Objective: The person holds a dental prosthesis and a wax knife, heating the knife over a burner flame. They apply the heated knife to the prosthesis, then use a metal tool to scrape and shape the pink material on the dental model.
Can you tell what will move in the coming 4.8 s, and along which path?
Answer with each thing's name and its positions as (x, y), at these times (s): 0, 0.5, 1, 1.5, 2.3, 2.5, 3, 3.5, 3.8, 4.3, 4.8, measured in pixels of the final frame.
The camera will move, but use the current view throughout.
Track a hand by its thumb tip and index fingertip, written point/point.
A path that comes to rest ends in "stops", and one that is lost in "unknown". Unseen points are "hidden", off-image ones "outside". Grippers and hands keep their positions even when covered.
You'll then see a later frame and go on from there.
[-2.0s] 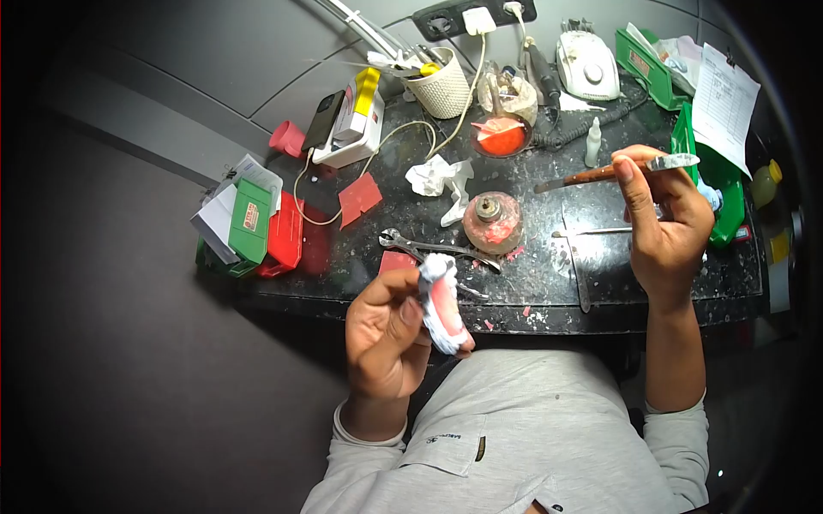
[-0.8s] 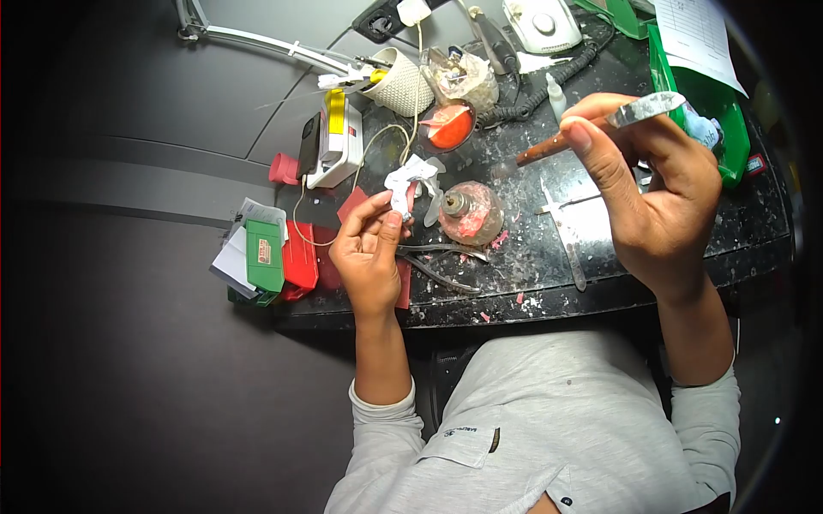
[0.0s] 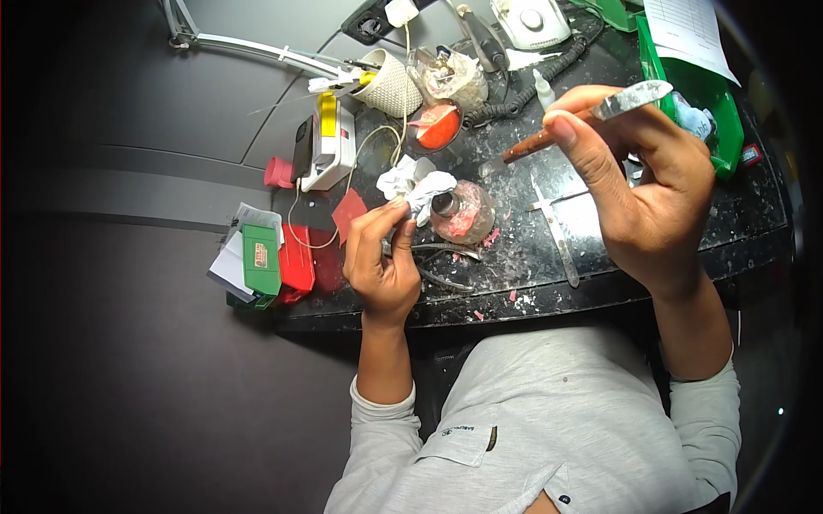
dental model with pink wax prosthesis: (427, 194) (367, 224) (380, 269) (373, 293) (377, 324) (378, 323) (369, 313) (390, 295) (389, 310) (359, 341) (359, 365)
wax knife with wooden handle: (574, 126) (572, 129) (547, 132) (543, 133) (542, 135) (543, 135) (544, 135) (542, 144) (519, 176) stops
flat metal scalpel: (558, 238) (558, 238) (558, 238) (558, 238) (558, 238) (558, 238) (558, 238) (558, 238) (558, 238) (575, 203) (571, 207)
left hand: (410, 216)/(403, 203) (358, 246)/(352, 231) (367, 300)/(361, 263) (358, 326)/(350, 280) (357, 356)/(363, 296) (360, 355)/(362, 293) (375, 343)/(346, 282) (400, 320)/(364, 271) (394, 332)/(362, 282) (375, 363)/(333, 312) (384, 392)/(329, 336)
right hand: (565, 125)/(564, 125) (563, 125)/(561, 121) (546, 124)/(546, 117) (538, 123)/(538, 116) (537, 123)/(537, 117) (539, 125)/(539, 119) (538, 126)/(540, 123) (526, 130)/(544, 133) (530, 222)/(558, 190) (561, 208)/(554, 191) (561, 238)/(538, 197)

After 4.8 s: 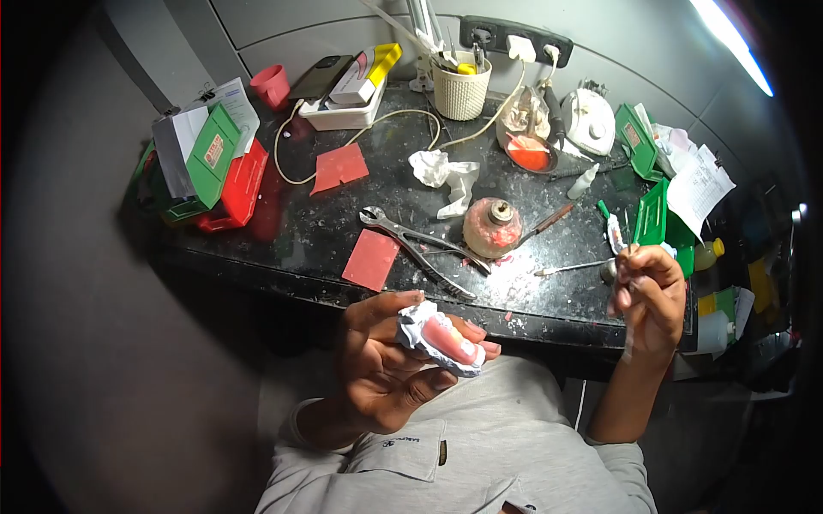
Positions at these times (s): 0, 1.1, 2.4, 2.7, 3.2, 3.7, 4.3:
dental model with pink wax prosthesis: (442, 339) (451, 322) (449, 318) (448, 313) (452, 283) (472, 321) (466, 325)
flat metal scalpel: (631, 263) (567, 350) (555, 335) (547, 327) (554, 298) (616, 309) (560, 375)
left hand: (449, 380)/(416, 288) (457, 356)/(426, 273) (457, 348)/(421, 276) (460, 340)/(423, 277) (456, 306)/(426, 250) (446, 326)/(480, 275) (435, 329)/(474, 282)
right hand: (637, 277)/(629, 249) (545, 364)/(534, 333) (529, 338)/(512, 327) (528, 331)/(507, 326) (570, 292)/(543, 293) (630, 311)/(604, 309) (502, 357)/(497, 343)

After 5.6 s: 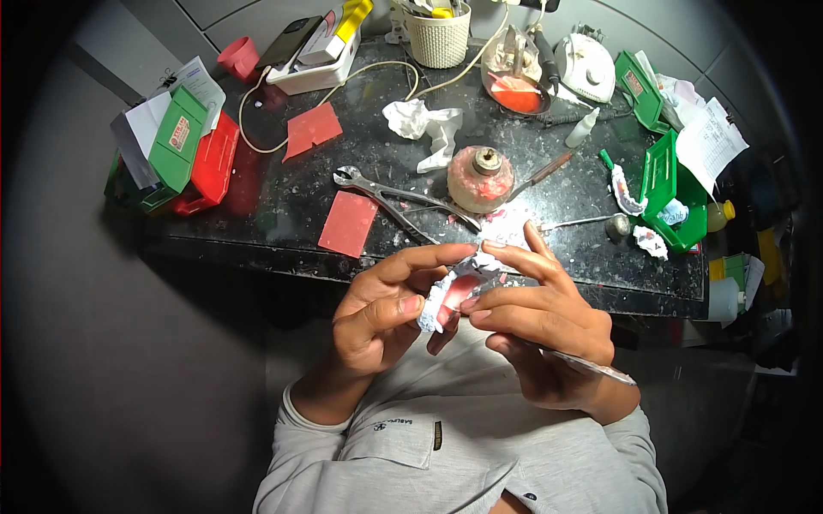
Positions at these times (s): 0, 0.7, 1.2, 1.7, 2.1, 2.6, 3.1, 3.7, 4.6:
dental model with pink wax prosthesis: (447, 293) (454, 281) (457, 284) (461, 284) (461, 288) (470, 294) (467, 289) (473, 290) (474, 283)
flat metal scalpel: (558, 353) (673, 266) (672, 275) (643, 296) (619, 319) (554, 362) (566, 354) (572, 346) (576, 329)
left hand: (409, 295)/(455, 238) (429, 312)/(438, 209) (429, 292)/(452, 223) (422, 291)/(464, 223) (414, 278)/(468, 226) (468, 342)/(446, 227) (479, 342)/(434, 225) (495, 343)/(434, 221) (498, 328)/(450, 221)
right hand: (485, 342)/(479, 319) (664, 278)/(635, 253) (658, 270)/(637, 249) (603, 279)/(610, 261) (568, 289)/(575, 273) (507, 346)/(508, 320) (521, 330)/(513, 309) (531, 318)/(520, 304) (518, 312)/(515, 301)

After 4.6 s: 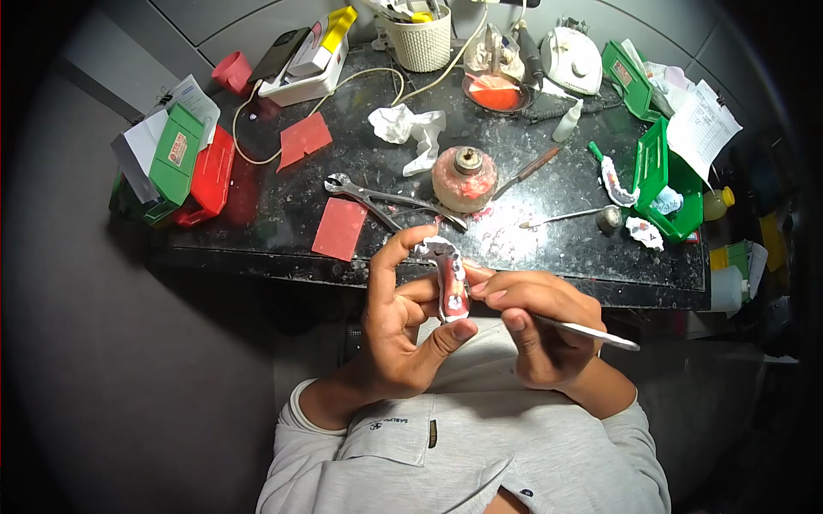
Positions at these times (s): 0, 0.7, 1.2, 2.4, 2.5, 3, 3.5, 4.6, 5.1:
dental model with pink wax prosthesis: (450, 280) (450, 277) (452, 277) (439, 271) (442, 263) (447, 267) (442, 288) (442, 296) (443, 295)
flat metal scalpel: (556, 323) (558, 315) (559, 308) (619, 243) (621, 227) (604, 261) (557, 317) (540, 347) (543, 338)
left hand: (476, 324)/(425, 221) (477, 318)/(427, 220) (481, 317)/(427, 222) (475, 315)/(413, 220) (466, 296)/(411, 212) (462, 302)/(415, 212) (473, 327)/(438, 229) (471, 327)/(455, 239) (464, 326)/(458, 242)
right hand: (496, 307)/(491, 296) (503, 298)/(496, 286) (506, 291)/(499, 284) (589, 244)/(573, 228) (594, 220)/(580, 219) (563, 248)/(557, 227) (502, 318)/(501, 302) (476, 338)/(468, 326) (482, 336)/(475, 326)

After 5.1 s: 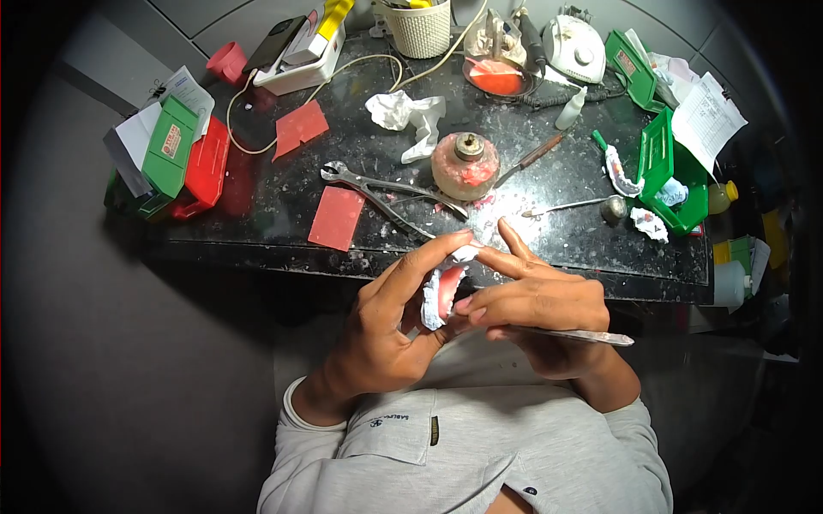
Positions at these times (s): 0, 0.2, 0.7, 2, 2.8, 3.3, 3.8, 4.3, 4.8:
dental model with pink wax prosthesis: (444, 287) (442, 283) (441, 282) (437, 261) (413, 250) (433, 261) (434, 283) (432, 295) (435, 290)
flat metal scalpel: (548, 332) (541, 330) (545, 329) (603, 256) (585, 226) (624, 272) (548, 357) (538, 378) (552, 371)
left hand: (465, 319)/(459, 231) (462, 317)/(455, 233) (465, 315)/(451, 226) (468, 308)/(434, 205) (406, 258)/(378, 193) (434, 281)/(383, 256) (432, 288)/(434, 254) (455, 305)/(426, 269) (453, 308)/(416, 283)
right hand: (484, 329)/(477, 319) (479, 322)/(472, 311) (481, 324)/(476, 316) (566, 258)/(564, 248) (550, 237)/(556, 234) (570, 251)/(571, 246) (493, 319)/(493, 294) (479, 333)/(475, 311) (487, 346)/(491, 314)

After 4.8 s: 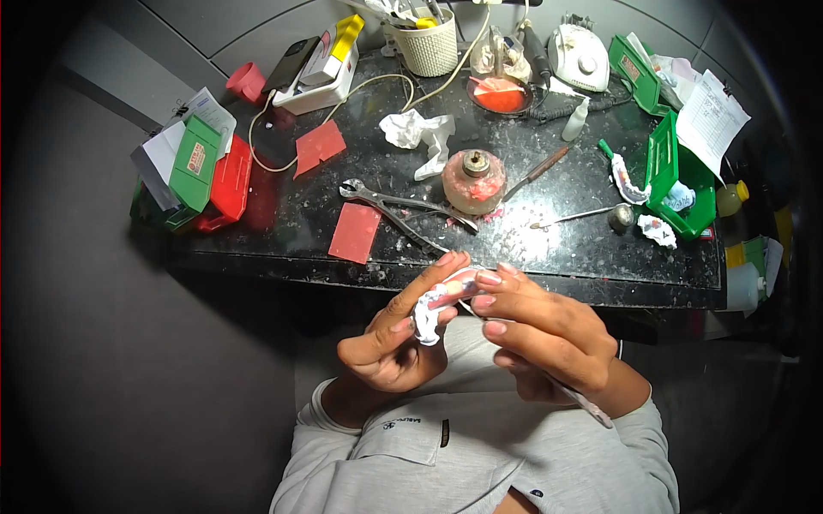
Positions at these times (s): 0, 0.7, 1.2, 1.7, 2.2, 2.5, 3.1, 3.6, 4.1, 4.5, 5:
dental model with pink wax prosthesis: (441, 298) (437, 290) (435, 293) (438, 300) (435, 296) (433, 299) (458, 283) (460, 283) (455, 281) (462, 287) (461, 275)
flat metal scalpel: (547, 373) (523, 330) (517, 332) (519, 339) (517, 338) (512, 342) (543, 318) (540, 325) (528, 337) (559, 334) (528, 330)
left hand: (458, 315)/(424, 292) (436, 298)/(419, 256) (433, 297)/(428, 263) unknown
right hand: (487, 349)/(487, 319) (477, 311)/(484, 272) (479, 312)/(483, 280) (476, 316)/(485, 288) (475, 317)/(481, 286) (475, 319)/(478, 290) (495, 294)/(505, 258) (493, 307)/(504, 259) (488, 323)/(489, 270) (522, 313)/(546, 269) (503, 300)/(502, 274)

